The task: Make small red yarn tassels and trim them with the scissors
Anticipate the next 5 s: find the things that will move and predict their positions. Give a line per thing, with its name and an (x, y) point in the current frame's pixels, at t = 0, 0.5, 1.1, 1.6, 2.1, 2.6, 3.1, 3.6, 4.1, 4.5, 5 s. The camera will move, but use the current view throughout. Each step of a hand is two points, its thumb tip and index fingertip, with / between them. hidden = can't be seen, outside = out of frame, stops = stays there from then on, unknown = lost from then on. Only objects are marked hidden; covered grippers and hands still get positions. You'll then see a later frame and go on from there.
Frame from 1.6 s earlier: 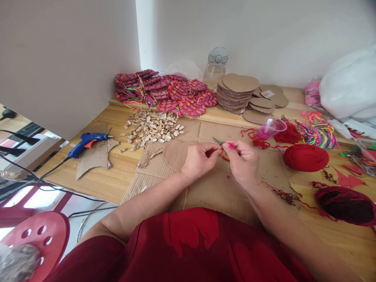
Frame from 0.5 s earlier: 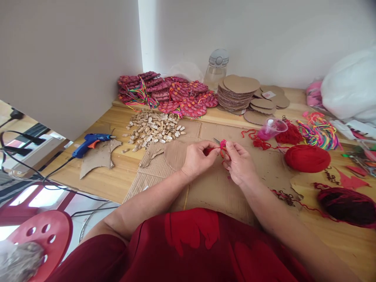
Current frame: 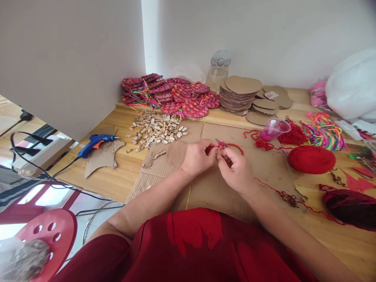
small pink-red yarn tassel: (221, 146) (230, 148) (226, 146) (222, 144) (226, 146) (227, 146) (226, 145) (225, 146) (226, 146) (221, 142) (222, 147)
left hand: (215, 149)/(218, 148) (223, 150)/(225, 150) (220, 154)/(223, 156) (216, 145)/(218, 146) (216, 149)/(221, 148) (223, 151)/(221, 153) (223, 148)/(222, 152) (225, 151)/(224, 154) (223, 153)/(223, 156) (221, 146)/(219, 150) (215, 150)/(219, 153)
right hand: (218, 157)/(219, 161) (228, 146)/(232, 151) (226, 153)/(229, 158) (219, 150)/(221, 150) (222, 145)/(226, 150) (224, 147)/(228, 150) (223, 147)/(225, 150) (224, 148)/(226, 150) (223, 149)/(226, 151) (222, 148)/(222, 151) (218, 157)/(218, 161)

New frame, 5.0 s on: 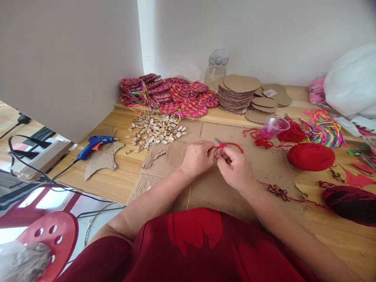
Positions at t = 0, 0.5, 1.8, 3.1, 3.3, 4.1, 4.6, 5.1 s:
left hand: (214, 150)/(218, 153) (221, 149)/(225, 151) (217, 146)/(219, 146) (226, 150)/(223, 152) (223, 148)/(221, 149) (221, 154)/(225, 156) (214, 149)/(218, 149) (221, 149)/(222, 150)
right hand: (218, 156)/(218, 160) (224, 146)/(227, 149) (218, 152)/(223, 155) (225, 145)/(225, 147) (223, 147)/(223, 150) (226, 149)/(227, 152) (219, 157)/(224, 162) (223, 148)/(227, 150)

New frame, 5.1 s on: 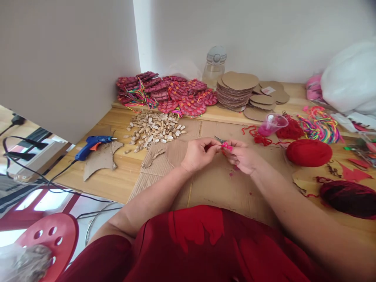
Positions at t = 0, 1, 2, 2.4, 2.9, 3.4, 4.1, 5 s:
left hand: (220, 147)/(221, 147) (220, 144)/(221, 146) (224, 148)/(221, 150) (226, 147)/(222, 150) (224, 144)/(221, 146) (226, 145)/(224, 148) (226, 148)/(226, 146) (228, 150)/(226, 150)
right hand: (222, 146)/(226, 147) (219, 148)/(225, 149) (225, 143)/(225, 145) (225, 143)/(225, 145) (223, 145)/(226, 148) (225, 145)/(225, 143) stops

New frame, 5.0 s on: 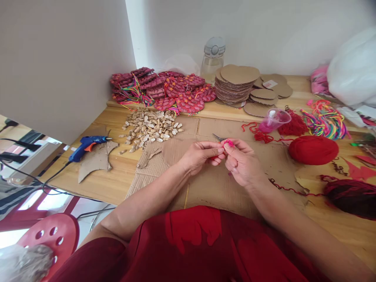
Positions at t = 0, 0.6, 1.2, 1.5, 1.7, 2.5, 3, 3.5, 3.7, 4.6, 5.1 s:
small pink-red yarn tassel: (228, 144) (227, 142) (215, 136) (211, 134) (211, 133) (212, 133) (209, 130) (210, 132) (211, 133) (213, 135) (215, 137)
orange-handled scissors: (220, 140) (220, 140) (220, 140) (220, 140) (220, 140) (226, 145) (227, 169) (225, 166) (225, 165) (244, 140) (241, 138)
left hand: (226, 149)/(225, 149) (226, 149)/(224, 151) (218, 140)/(215, 144) (216, 138)/(213, 141) (216, 138)/(212, 141) (217, 138)/(212, 141) (213, 135)/(210, 138) (215, 137)/(212, 139) (216, 138)/(213, 139) (219, 139)/(214, 145) (221, 141)/(217, 144)
right hand: (225, 144)/(227, 144) (227, 142)/(226, 143) (223, 146)/(223, 152) (223, 156)/(226, 163) (225, 158)/(228, 166) (227, 144)/(234, 146) (226, 165)/(218, 177) (229, 156)/(214, 177) (228, 155)/(215, 175) (245, 144)/(248, 145) (221, 148)/(219, 145)

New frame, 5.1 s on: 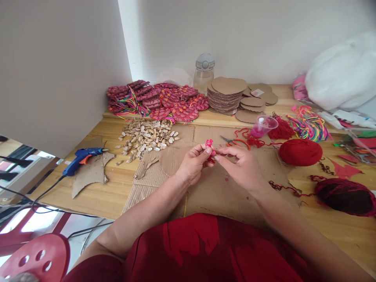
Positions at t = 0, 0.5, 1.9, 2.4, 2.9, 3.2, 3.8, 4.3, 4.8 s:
small pink-red yarn tassel: (210, 145) (212, 147) (215, 149) (215, 149) (216, 150) (216, 149) (217, 151) (216, 150) (212, 148)
right hand: (216, 155)/(214, 152) (214, 156)/(215, 154) (217, 155)/(221, 158) (215, 156)/(219, 158) (216, 157)/(218, 157) (214, 156)/(218, 158) (217, 157)/(221, 159) (224, 159)/(224, 158) (216, 160)/(218, 159)

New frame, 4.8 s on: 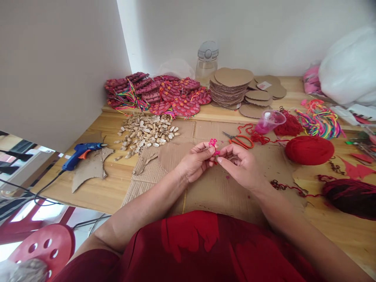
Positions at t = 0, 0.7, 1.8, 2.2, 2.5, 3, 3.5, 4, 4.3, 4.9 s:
small pink-red yarn tassel: (213, 144) (214, 145) (215, 145) (215, 144) (215, 145) (215, 145) (215, 146) (217, 147) (217, 149) (220, 151)
left hand: (218, 149)/(215, 148) (219, 149)/(216, 149) (219, 149)/(216, 149) (219, 149)/(215, 149) (218, 149)/(217, 149) (218, 149)/(216, 149) (217, 149)/(215, 149) (220, 152)/(218, 153) stops
right hand: (217, 157)/(219, 156) (216, 157)/(219, 159) (221, 157)/(223, 158) (220, 155)/(223, 157) (217, 159)/(221, 160) (218, 160)/(220, 160) (221, 156)/(221, 152) (221, 156)/(219, 154) (224, 154)/(220, 144) (227, 148)/(231, 152)

